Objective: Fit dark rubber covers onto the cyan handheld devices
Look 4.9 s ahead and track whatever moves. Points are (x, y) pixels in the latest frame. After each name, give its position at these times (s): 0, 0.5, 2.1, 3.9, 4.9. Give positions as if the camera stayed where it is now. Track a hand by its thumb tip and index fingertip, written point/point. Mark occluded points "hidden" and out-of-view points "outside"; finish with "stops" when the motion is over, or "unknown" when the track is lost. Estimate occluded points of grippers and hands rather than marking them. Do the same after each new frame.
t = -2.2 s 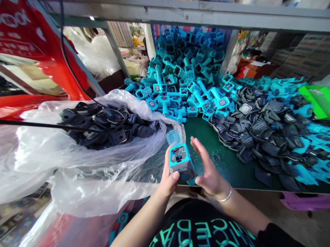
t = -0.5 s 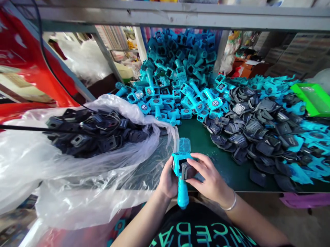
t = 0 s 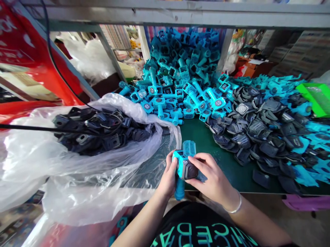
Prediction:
cyan handheld device: hidden hidden (171, 114) (156, 165) (179, 164)
dark rubber cover: (190, 169) (185, 174) hidden hidden hidden
dark rubber cover: hidden hidden hidden (158, 168) (178, 167)
left hand: (175, 158)/(178, 153) (180, 176)/(178, 151) (138, 201)/(154, 180) (146, 166)/(151, 154) (168, 165)/(176, 158)
right hand: (189, 176)/(187, 158) (191, 191)/(193, 146) (181, 129)/(182, 126) (167, 174)/(153, 158) (182, 177)/(181, 153)

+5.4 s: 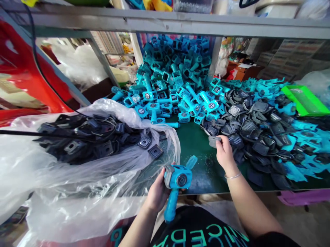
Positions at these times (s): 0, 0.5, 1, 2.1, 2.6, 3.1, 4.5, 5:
cyan handheld device: (179, 178) (172, 175) (175, 172) (174, 169) (176, 171) (182, 174) hidden hidden
cyan handheld device: hidden hidden hidden hidden hidden hidden (181, 120) (158, 178)
dark rubber cover: (214, 141) (188, 179) (186, 176) (164, 174) (165, 172) (170, 171) hidden hidden
left hand: (167, 168)/(175, 164) (165, 163)/(181, 167) (167, 160)/(176, 161) (156, 169)/(174, 166) (163, 160)/(179, 164) (176, 175)/(176, 166) unknown
right hand: (217, 141)/(214, 138) (184, 191)/(182, 170) (183, 182)/(178, 166) (190, 173)/(183, 155) (185, 183)/(179, 184) (181, 178)/(184, 155) (174, 121)/(177, 117) (155, 170)/(161, 169)

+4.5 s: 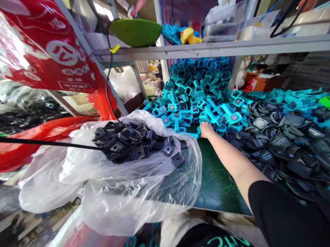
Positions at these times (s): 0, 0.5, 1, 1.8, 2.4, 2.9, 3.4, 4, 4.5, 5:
cyan handheld device: (202, 130) (188, 184) (174, 187) (195, 174) (206, 173) (196, 183) (199, 182) (204, 179) (210, 175) (204, 177)
dark rubber cover: hidden hidden (179, 152) (207, 180) (208, 181) (185, 182) hidden hidden hidden hidden
dark rubber cover: hidden hidden hidden hidden hidden (239, 155) (225, 188) (217, 187) (212, 189) (194, 182)
right hand: (196, 131)/(198, 127) (189, 176)/(189, 176) (176, 158)/(176, 158) (204, 187)/(197, 167) (214, 187)/(206, 161) (239, 153)/(238, 154) (214, 202)/(220, 177) (209, 204)/(210, 169) (219, 212)/(213, 161) (219, 185)/(219, 182)

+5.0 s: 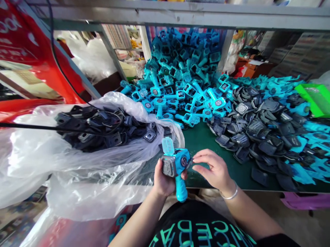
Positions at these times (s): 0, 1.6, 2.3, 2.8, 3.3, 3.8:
cyan handheld device: (192, 119) (193, 124) (165, 167) (165, 155) (165, 162) (150, 183)
left hand: (162, 159)/(182, 162) (126, 224)/(136, 208) (157, 154)/(164, 139) (160, 149)/(164, 143) (162, 159)/(162, 151) (133, 172)/(156, 167)
right hand: (193, 167)/(194, 165) (193, 131)/(195, 119) (165, 197)/(161, 144) (169, 168)/(169, 148) (167, 157)/(164, 150) (151, 184)/(143, 168)

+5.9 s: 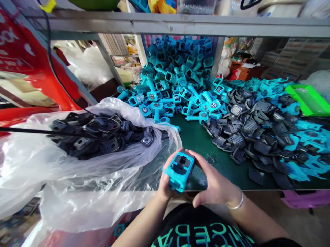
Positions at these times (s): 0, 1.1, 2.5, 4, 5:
cyan handheld device: (180, 170) (189, 184) (170, 169) (180, 165) (180, 173)
dark rubber cover: hidden hidden (216, 141) (181, 179) (174, 171)
left hand: (170, 171)/(181, 155) (191, 201)/(186, 158) (157, 173)/(167, 165) (179, 184)/(176, 151) (184, 175)/(176, 160)
right hand: (188, 202)/(189, 151) (187, 206)/(190, 158) (214, 143)/(215, 146) (188, 194)/(184, 149) (179, 167)/(175, 158)

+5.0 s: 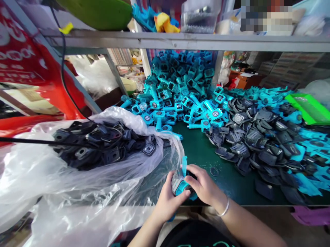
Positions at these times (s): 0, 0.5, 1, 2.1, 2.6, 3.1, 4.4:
cyan handheld device: (205, 126) (192, 125) (176, 140) (146, 180) (173, 175) hidden (184, 178)
dark rubber cover: hidden hidden hidden (177, 170) (197, 168) (188, 180) (169, 176)
right hand: (184, 181)/(178, 169) (185, 126)/(187, 127) (189, 159)/(179, 153) (175, 176)/(171, 161) (192, 178)/(193, 161) (189, 185)/(188, 169) (215, 144)/(213, 135)

